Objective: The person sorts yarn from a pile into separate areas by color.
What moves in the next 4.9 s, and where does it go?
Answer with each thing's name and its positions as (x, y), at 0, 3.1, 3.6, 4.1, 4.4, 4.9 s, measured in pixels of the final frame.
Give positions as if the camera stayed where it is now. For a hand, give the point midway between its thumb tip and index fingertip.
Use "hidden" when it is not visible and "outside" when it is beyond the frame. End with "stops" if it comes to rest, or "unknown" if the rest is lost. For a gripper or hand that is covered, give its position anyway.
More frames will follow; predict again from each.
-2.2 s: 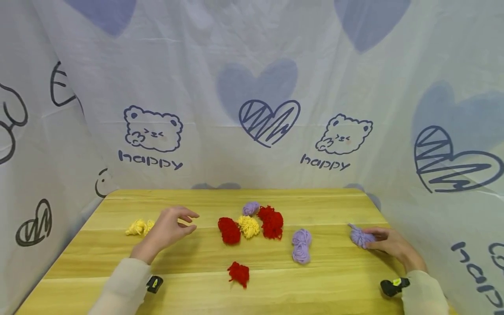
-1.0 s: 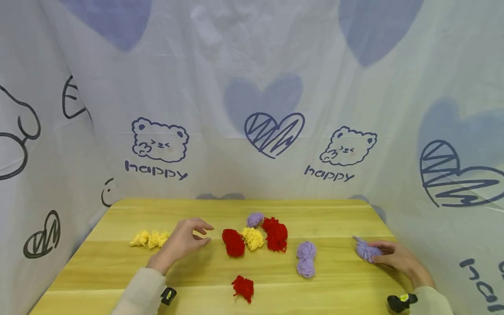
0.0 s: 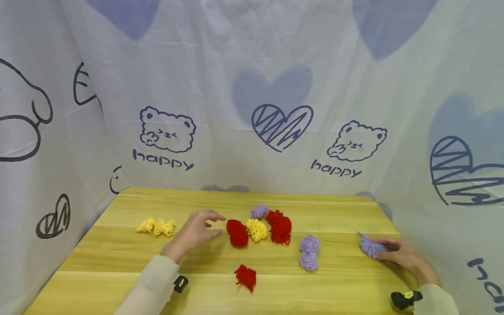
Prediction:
yellow yarn bundle: (257, 229) (259, 229) (261, 230) (265, 228) (262, 224) (257, 218)
left hand: (224, 222) (262, 227) (263, 229) (265, 224) (263, 220) (257, 216)

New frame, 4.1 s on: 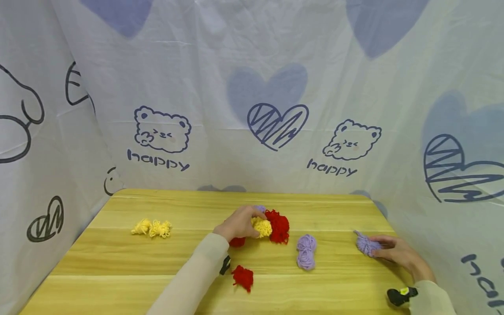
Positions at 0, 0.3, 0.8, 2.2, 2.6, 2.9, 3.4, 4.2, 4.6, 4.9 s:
yellow yarn bundle: (261, 227) (259, 224) (253, 218) (218, 216) (208, 219) (203, 222) (199, 227) (196, 230) stops
left hand: (261, 224) (260, 220) (254, 215) (220, 213) (211, 216) (206, 219) (202, 222) (200, 226) stops

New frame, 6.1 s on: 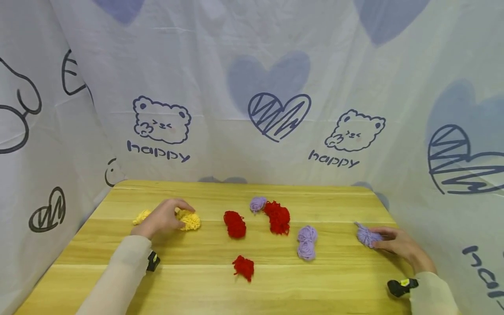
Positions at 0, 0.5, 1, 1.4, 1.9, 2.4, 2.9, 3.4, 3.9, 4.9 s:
right hand: (362, 233) (362, 232) (362, 232) (362, 232) (361, 232) (362, 230) (363, 230) (346, 220) (319, 226) (302, 236)

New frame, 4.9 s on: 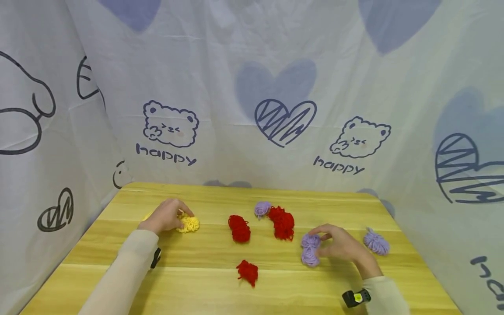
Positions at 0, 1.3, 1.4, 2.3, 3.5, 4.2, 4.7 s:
large purple yarn skein: (310, 249) (308, 248) (308, 248) (309, 243) (323, 238) (330, 237) (334, 237)
right hand: (306, 242) (304, 243) (304, 243) (307, 237) (320, 232) (326, 232) (329, 232)

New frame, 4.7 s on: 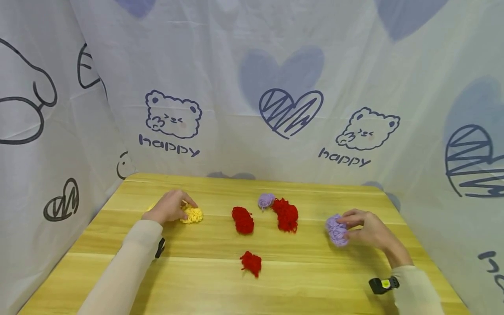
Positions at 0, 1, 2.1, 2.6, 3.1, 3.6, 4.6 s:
large purple yarn skein: (338, 230) (348, 231) (359, 235) stops
right hand: (333, 225) (343, 226) (354, 228) (354, 228) (355, 227) (355, 227) (353, 223)

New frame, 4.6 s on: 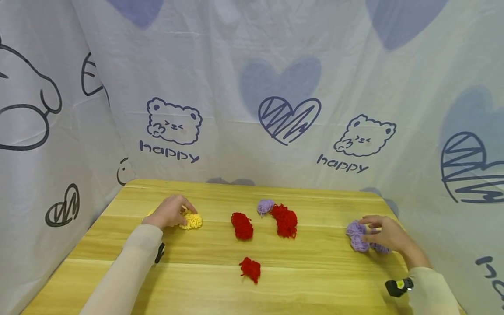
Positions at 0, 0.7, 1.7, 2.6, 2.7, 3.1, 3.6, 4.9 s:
right hand: (352, 228) (343, 220) (313, 213) (291, 206) (287, 205) (277, 203) (266, 203) (255, 211)

